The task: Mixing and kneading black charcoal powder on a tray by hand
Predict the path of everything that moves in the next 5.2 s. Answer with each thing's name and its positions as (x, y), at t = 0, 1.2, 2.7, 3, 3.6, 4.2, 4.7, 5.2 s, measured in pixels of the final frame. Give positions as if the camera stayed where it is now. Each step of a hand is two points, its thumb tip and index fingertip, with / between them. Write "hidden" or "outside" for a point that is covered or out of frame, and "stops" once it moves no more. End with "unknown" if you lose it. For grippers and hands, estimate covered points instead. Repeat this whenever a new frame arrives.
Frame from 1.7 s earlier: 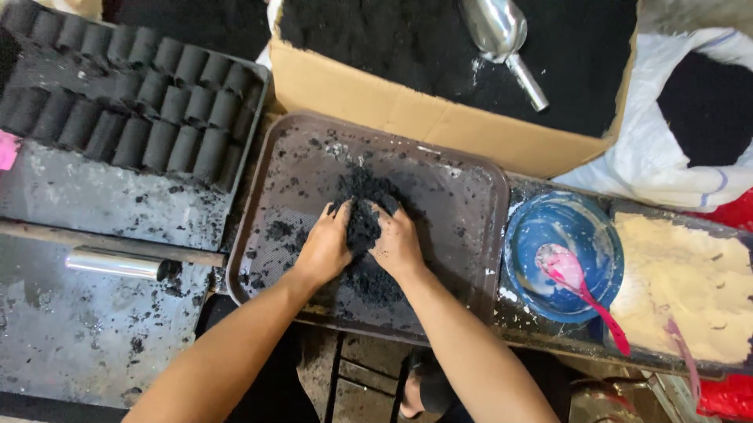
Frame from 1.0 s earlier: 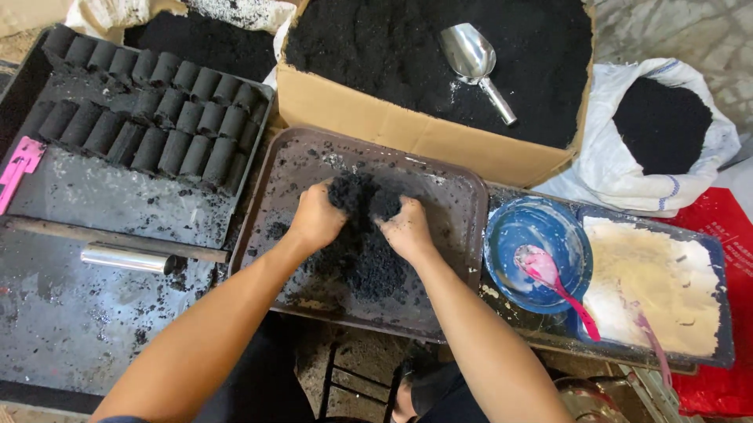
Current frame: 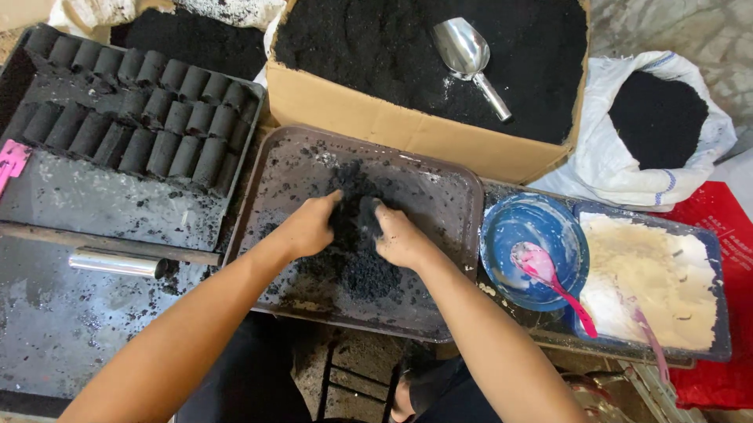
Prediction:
left hand: (328, 220)/(342, 194) (302, 278)/(304, 216) (304, 214)/(321, 184) (316, 222)/(328, 210) (342, 204)/(338, 203) (330, 218)/(329, 189) (328, 213)/(333, 213) (324, 215)/(338, 207)
right hand: (374, 234)/(370, 208) (387, 270)/(390, 221) (376, 232)/(381, 221) (368, 225)/(374, 222) (383, 215)/(382, 215) (375, 224)/(379, 216) (372, 227)/(371, 227) (376, 226)/(376, 218)

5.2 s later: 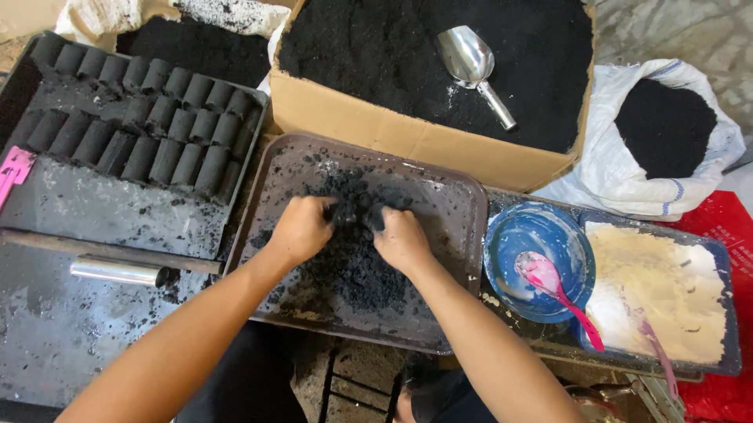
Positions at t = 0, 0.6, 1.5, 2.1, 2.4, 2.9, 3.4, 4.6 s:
left hand: (328, 224)/(343, 216) (310, 249)/(307, 198) (331, 240)/(342, 202) (318, 231)/(331, 211) (326, 236)/(329, 233) (333, 236)/(339, 203) (332, 237)/(338, 238) (328, 231)/(337, 233)
right hand: (380, 235)/(381, 227) (378, 222)/(384, 189) (366, 236)/(356, 206) (384, 236)/(386, 228) (391, 241)/(394, 234) (391, 259)/(397, 229) (382, 233)/(390, 223) (380, 245)/(377, 237)

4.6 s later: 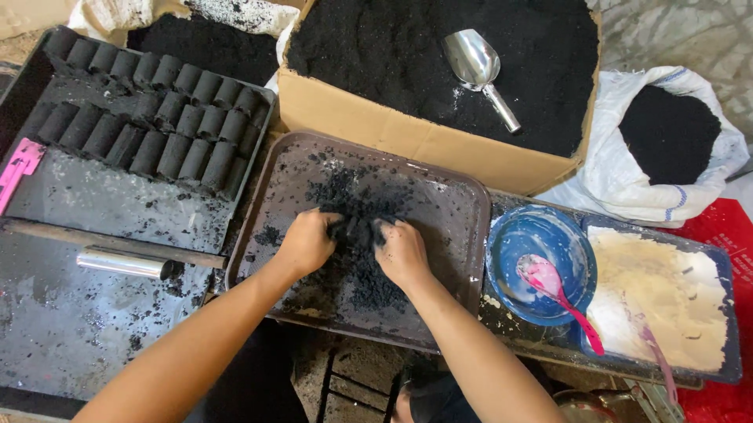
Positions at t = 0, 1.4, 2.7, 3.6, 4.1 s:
left hand: (329, 228)/(338, 230) (325, 239)/(343, 210) (344, 222)/(348, 223) (323, 200)/(331, 199) (321, 214)/(327, 215)
right hand: (380, 242)/(377, 235) (365, 258)/(356, 218) (386, 238)/(384, 238) (387, 224)/(369, 222) (371, 221)/(362, 217)

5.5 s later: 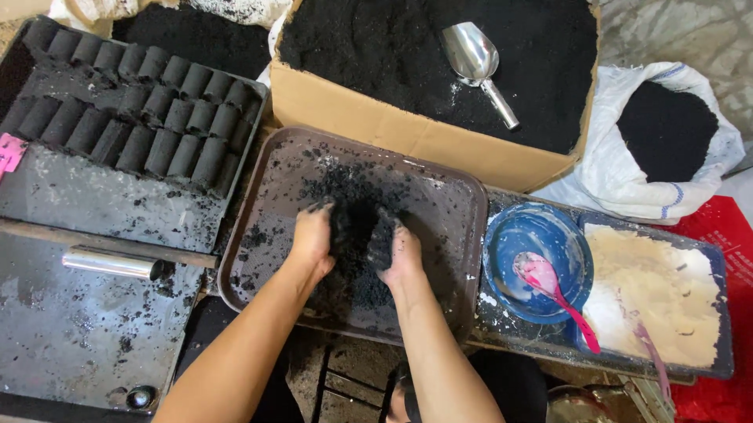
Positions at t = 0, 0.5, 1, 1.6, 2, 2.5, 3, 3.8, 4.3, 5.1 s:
left hand: (330, 214)/(339, 205) (329, 230)/(343, 200) (322, 233)/(342, 191) (324, 225)/(345, 190) (322, 220)/(336, 213) (329, 263)/(323, 200) (329, 273)/(342, 219) (327, 221)/(348, 192) (324, 227)/(347, 198) (328, 230)/(341, 214)
right hand: (365, 240)/(373, 222) (388, 247)/(394, 217) (392, 230)/(391, 210) (383, 228)/(385, 201) (387, 236)/(385, 228) (405, 248)/(406, 221) (386, 280)/(379, 246) (372, 218)/(374, 206) (375, 241)/(381, 231) (380, 240)/(381, 235)

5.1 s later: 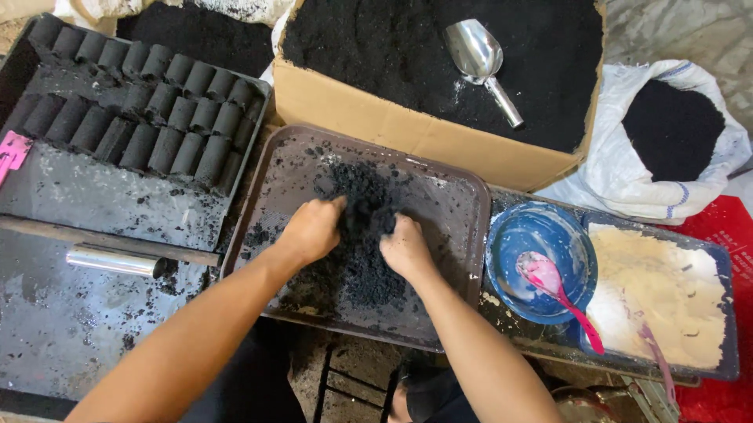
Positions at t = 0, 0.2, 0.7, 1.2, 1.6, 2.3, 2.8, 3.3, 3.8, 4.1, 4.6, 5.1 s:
damp black charcoal mixture: (362, 233) (363, 233) (358, 232) (349, 246) (351, 235) (361, 242) (361, 246) (357, 246) (361, 243) (353, 226) (348, 233) (356, 248)
left hand: (330, 226)/(342, 211) (332, 223)/(343, 210) (328, 256)/(315, 209) (317, 285)/(328, 233) (331, 243)/(338, 219) (333, 241)/(339, 219) (330, 243)/(335, 208) (322, 247)/(345, 227) (316, 309)/(325, 250) (328, 278)/(332, 223) (339, 214)/(337, 176) (320, 265)/(343, 224)
right hand: (382, 237)/(382, 232) (380, 234)/(380, 224) (379, 216)/(385, 201) (381, 288)/(365, 243) (366, 251)/(363, 217) (392, 246)/(397, 231) (380, 251)/(383, 231) (383, 267)/(376, 248) (387, 295)/(409, 264) (365, 254)/(376, 227) (359, 215)/(361, 195) (382, 269)/(375, 238)

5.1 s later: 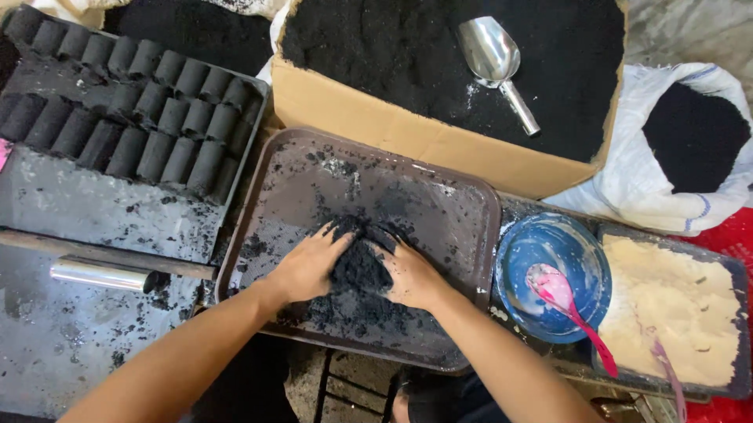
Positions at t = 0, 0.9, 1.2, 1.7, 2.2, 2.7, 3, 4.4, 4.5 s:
damp black charcoal mixture: (360, 266) (361, 259) (366, 261) (370, 264) (369, 258) (369, 256) (369, 258) (358, 247) (358, 248)
left hand: (321, 283)/(346, 239) (325, 231)/(341, 220) (332, 238)/(335, 236) (332, 249)/(353, 211) (329, 234)/(355, 191) (343, 231)/(346, 215) (325, 238)/(350, 215) (340, 270)/(346, 214) (335, 268)/(350, 215)
right hand: (388, 290)/(381, 255) (393, 253)/(387, 244) (399, 244)/(398, 237) (392, 252)/(398, 231) (393, 236)/(397, 219) (392, 241)/(399, 214) (398, 243)/(400, 238) (376, 272)/(377, 229) (364, 270)/(369, 224)

